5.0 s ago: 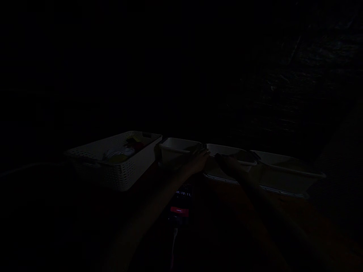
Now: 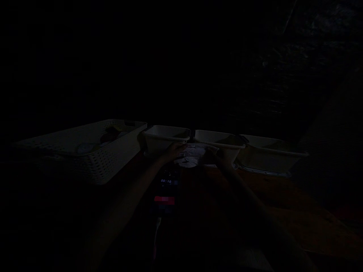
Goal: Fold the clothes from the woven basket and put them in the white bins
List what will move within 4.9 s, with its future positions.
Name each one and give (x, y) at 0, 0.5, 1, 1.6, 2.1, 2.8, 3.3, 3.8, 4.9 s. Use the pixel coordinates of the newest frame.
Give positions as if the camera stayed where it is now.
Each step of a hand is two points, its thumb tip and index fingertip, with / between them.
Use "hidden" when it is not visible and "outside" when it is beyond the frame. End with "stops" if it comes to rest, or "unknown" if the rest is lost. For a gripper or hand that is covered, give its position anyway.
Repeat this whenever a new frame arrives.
white fabric glove: (191, 156) (200, 158) (200, 160) (196, 153) (196, 158) (197, 159) (192, 155) (192, 151) (196, 157)
left hand: (187, 145)/(188, 151) (192, 154)/(191, 154) (193, 160)/(194, 154) (187, 148)/(191, 145) (184, 150)/(189, 145) (192, 159)/(197, 150) (187, 141)/(188, 141) (188, 143)/(186, 142) (190, 147)/(190, 145)

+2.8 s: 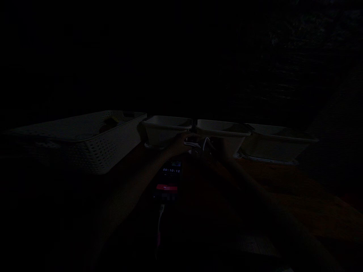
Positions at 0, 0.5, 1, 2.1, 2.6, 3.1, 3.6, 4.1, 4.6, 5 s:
white fabric glove: (200, 147) (194, 144) (195, 140) (199, 145) (199, 145) (196, 145) (196, 145) (204, 147) (206, 161) (206, 163)
left hand: (195, 147)/(200, 138) (189, 129)/(190, 130) (190, 131)/(188, 131) (192, 135)/(192, 133) (190, 135)/(190, 132) (190, 135)/(189, 132) (190, 136)/(189, 133) (196, 141)/(195, 141) (195, 154)/(193, 154) (199, 149)/(195, 152)
right hand: (205, 140)/(208, 147) (204, 145)/(208, 151) (215, 133)/(214, 140) (218, 134)/(218, 136) (218, 135)/(220, 137) (217, 136)/(219, 138) (218, 136)/(218, 138) (225, 133)/(226, 136) (222, 150)/(221, 150) (199, 152)/(204, 157)

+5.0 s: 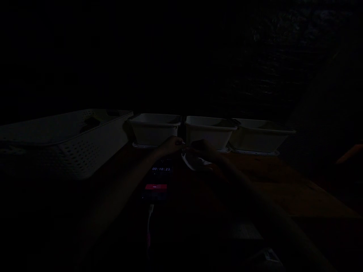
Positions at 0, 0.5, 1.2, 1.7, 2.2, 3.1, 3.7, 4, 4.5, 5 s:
white fabric glove: (196, 159) (196, 155) (196, 153) (196, 157) (196, 153) (194, 156) (191, 154) (189, 153) (188, 150) (183, 146)
left hand: (188, 146)/(185, 149) (187, 145)/(186, 144) (183, 140)/(183, 142) (186, 146)/(185, 144) (182, 146)/(182, 144) (181, 146)/(185, 147) (186, 146)/(186, 144) (184, 141)/(185, 138) (184, 139)/(177, 142) (178, 130)/(176, 133)
right hand: (189, 149)/(193, 153) (191, 146)/(193, 150) (196, 142)/(196, 147) (190, 145)/(191, 150) (198, 144)/(200, 145) (194, 148)/(193, 147) (192, 148)/(191, 140) (191, 149)/(191, 146) (194, 145)/(194, 146) (195, 143)/(200, 149)

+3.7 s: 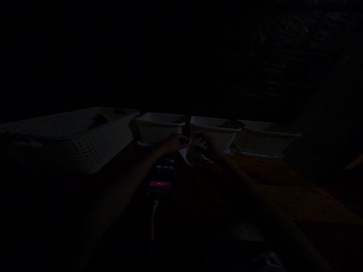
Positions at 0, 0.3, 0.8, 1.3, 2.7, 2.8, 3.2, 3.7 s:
white fabric glove: (195, 153) (192, 153) (191, 150) (187, 146) (188, 150) (187, 147) (185, 142) (183, 139)
left hand: (190, 145)/(190, 144) (188, 141)/(190, 137) (189, 138)/(182, 142) (183, 130)/(180, 133) (189, 133)/(188, 134) (185, 129)/(184, 131) (177, 126)/(175, 130) (171, 124)/(169, 128)
right hand: (196, 148)/(195, 140) (195, 148)/(195, 146) (197, 145)/(198, 146) (199, 143)/(204, 149) (190, 153)/(198, 155) (190, 152)/(199, 154) (196, 145)/(202, 150) (202, 140)/(204, 144)

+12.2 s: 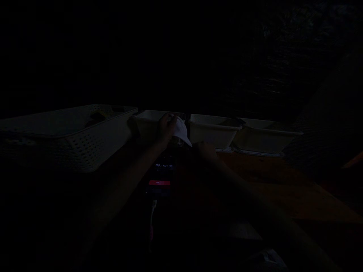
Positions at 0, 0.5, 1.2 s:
white fabric glove: (181, 131) (179, 132) (184, 142)
left hand: (177, 116)/(178, 117) (172, 113)/(173, 115) (186, 122)/(189, 123)

